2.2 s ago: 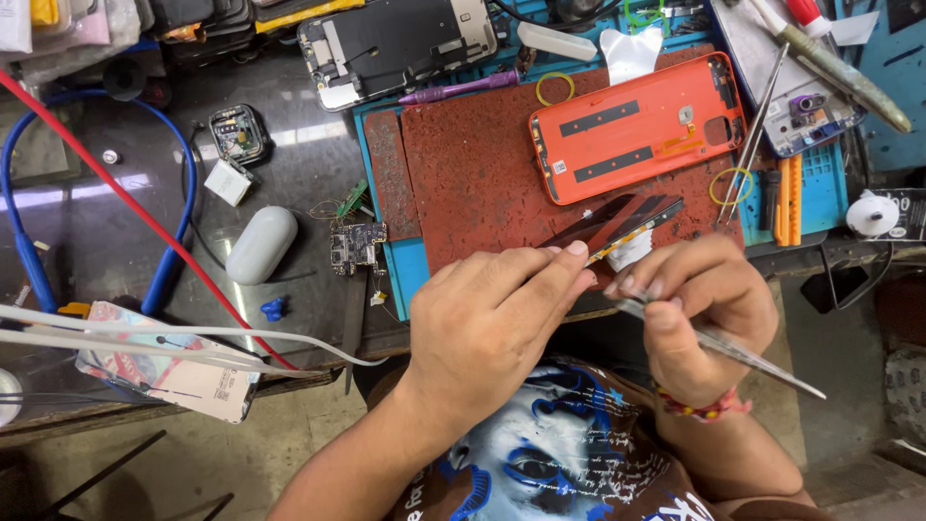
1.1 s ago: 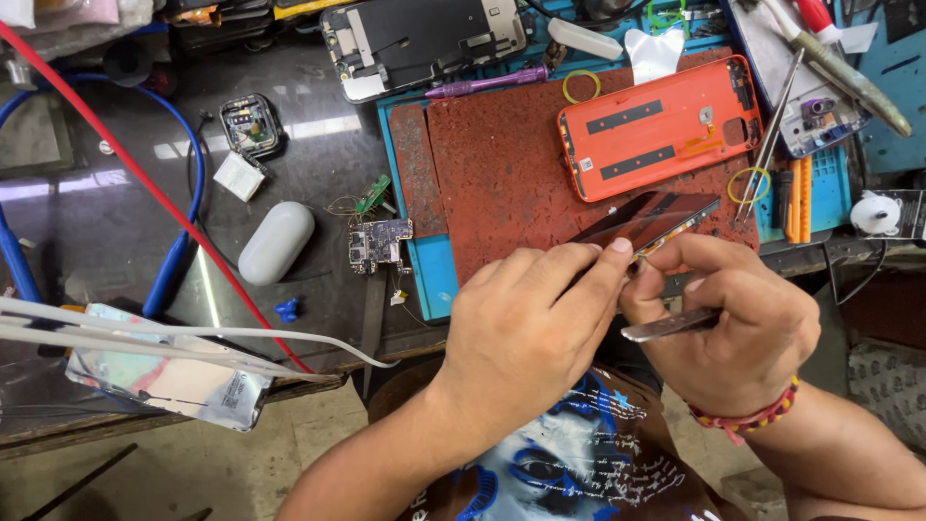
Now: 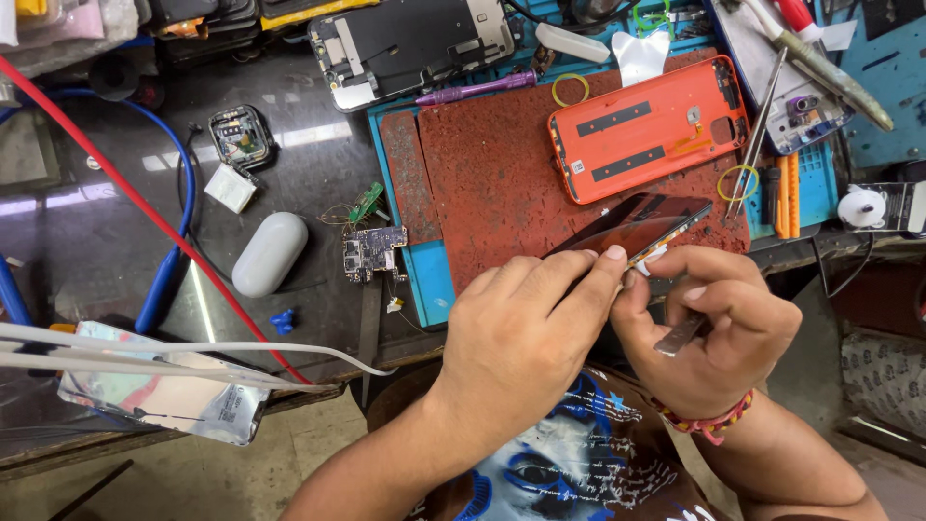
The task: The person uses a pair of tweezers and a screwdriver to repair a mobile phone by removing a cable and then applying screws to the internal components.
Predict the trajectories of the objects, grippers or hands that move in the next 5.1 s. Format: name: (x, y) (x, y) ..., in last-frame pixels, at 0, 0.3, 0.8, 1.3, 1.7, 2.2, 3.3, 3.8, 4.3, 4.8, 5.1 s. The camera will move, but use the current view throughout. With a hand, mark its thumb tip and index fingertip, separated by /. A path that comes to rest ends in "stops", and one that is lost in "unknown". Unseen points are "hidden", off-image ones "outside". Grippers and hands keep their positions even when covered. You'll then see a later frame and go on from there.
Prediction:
curved-tip metal tweezers: (680, 330) (706, 324) (732, 305) (727, 297) (711, 297) (716, 307) (710, 311) (703, 314) (690, 315) (690, 323) (690, 324)
right hand: (626, 278)/(709, 289) (638, 272)/(670, 247) (636, 280)/(651, 270) (642, 280)/(654, 272) (639, 279)/(654, 273) (642, 279)/(657, 271) (639, 275)/(667, 261) (637, 271)/(657, 274) stops

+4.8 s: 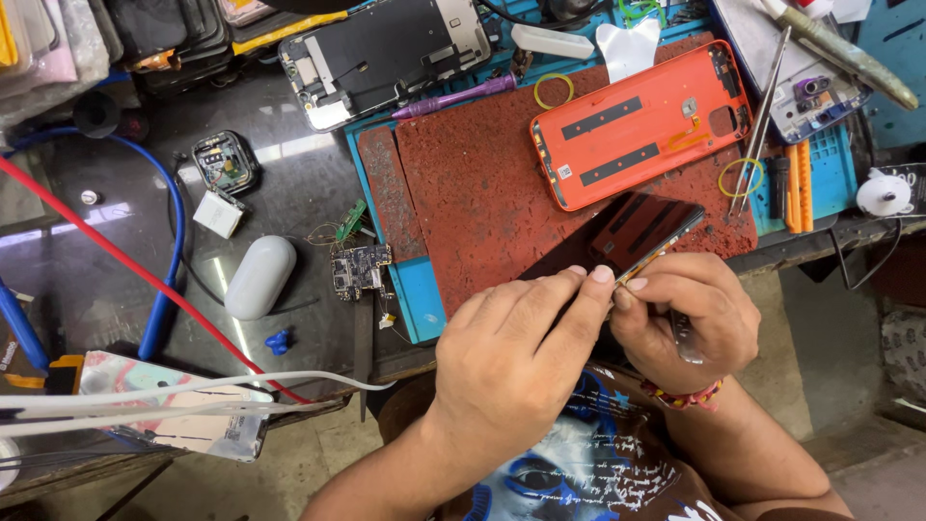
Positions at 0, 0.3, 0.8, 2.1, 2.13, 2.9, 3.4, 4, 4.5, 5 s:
black smartphone without back cover: (603, 250) (602, 250) (604, 250) (603, 247) (602, 247) (603, 247) (608, 248) (609, 233) stops
curved-tip metal tweezers: (683, 333) (683, 335) (685, 320) (695, 324) (695, 323) (651, 323) (815, 313) (701, 310) (672, 319) (669, 324)
left hand: (589, 326)/(601, 265) (589, 324)/(601, 267) (590, 322)/(603, 268) (605, 305)/(608, 263) (605, 304)/(607, 263) (601, 306)/(609, 264) (608, 299)/(609, 264) (601, 290)/(608, 251) stops
right hand: (618, 278)/(648, 279) (618, 279)/(644, 274) (641, 271)/(659, 263) (624, 271)/(650, 260) (622, 273)/(649, 262) (624, 278)/(643, 270) (894, 291)/(759, 296) (668, 314)/(709, 306) (634, 311)/(685, 319) (632, 317)/(672, 325)

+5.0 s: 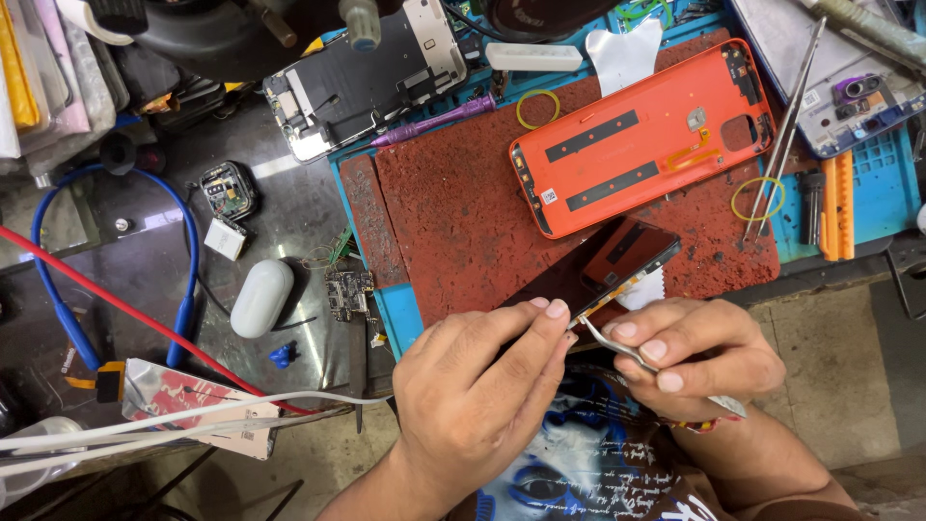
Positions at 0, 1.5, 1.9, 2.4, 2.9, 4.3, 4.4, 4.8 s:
curved-tip metal tweezers: (663, 370) (675, 363) stops
right hand: (623, 358)/(666, 373) (634, 350)/(691, 359) (636, 349)/(689, 358) (638, 352)/(691, 361) (634, 352)/(689, 358) (641, 351)/(697, 356) (639, 355)/(695, 360) (641, 353)/(687, 357)

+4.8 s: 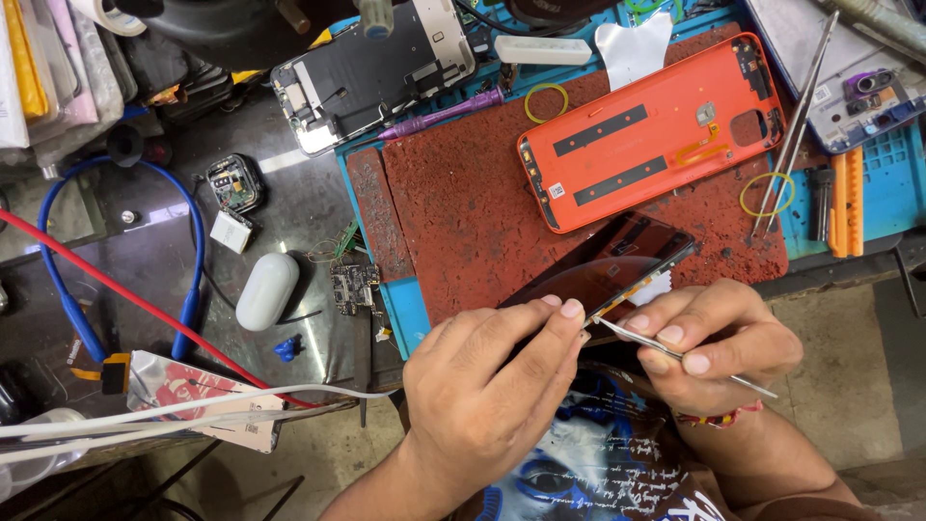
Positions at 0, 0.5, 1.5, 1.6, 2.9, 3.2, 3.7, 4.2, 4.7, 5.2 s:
black smartphone without back cover: (589, 278) (588, 277) (584, 280) (586, 279) (593, 289) (593, 291) (588, 295) stops
curved-tip metal tweezers: (686, 359) (687, 358) (710, 376) (744, 390) (721, 371) (728, 385) (699, 411) (705, 412) (693, 419) (694, 420)
left hand: (578, 337)/(574, 301) (579, 335)/(575, 303) (572, 336)/(571, 301) (574, 340)/(574, 301) (575, 368)/(574, 324) stops
right hand: (648, 349)/(695, 354) (650, 352)/(699, 353) (665, 364)/(722, 358) (706, 380)/(733, 359) (631, 309)/(655, 302) (640, 316)/(667, 307) (614, 317)/(631, 317) (608, 320)/(629, 321) (602, 339)/(622, 332) (606, 340)/(616, 333)

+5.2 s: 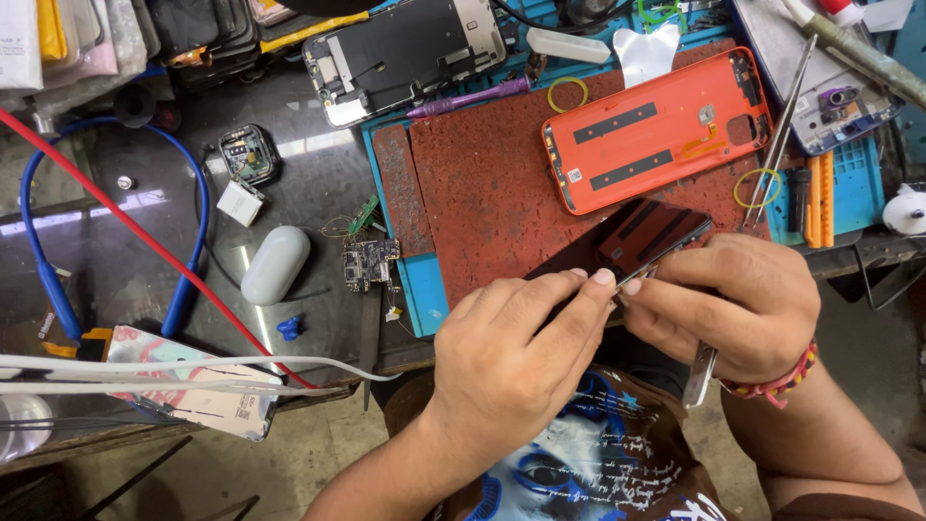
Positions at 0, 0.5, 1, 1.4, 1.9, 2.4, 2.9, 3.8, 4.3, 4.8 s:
curved-tip metal tweezers: (705, 357) (817, 315) (741, 287) (724, 295) (714, 315) (713, 312) (719, 306) stops
left hand: (603, 316)/(608, 273) (599, 306)/(600, 265) stops
right hand: (623, 297)/(637, 285) outside/(798, 300) (680, 295)/(725, 288) (662, 297)/(705, 289) (655, 306)/(694, 310) (654, 300)/(694, 306) (664, 304)/(700, 304) stops

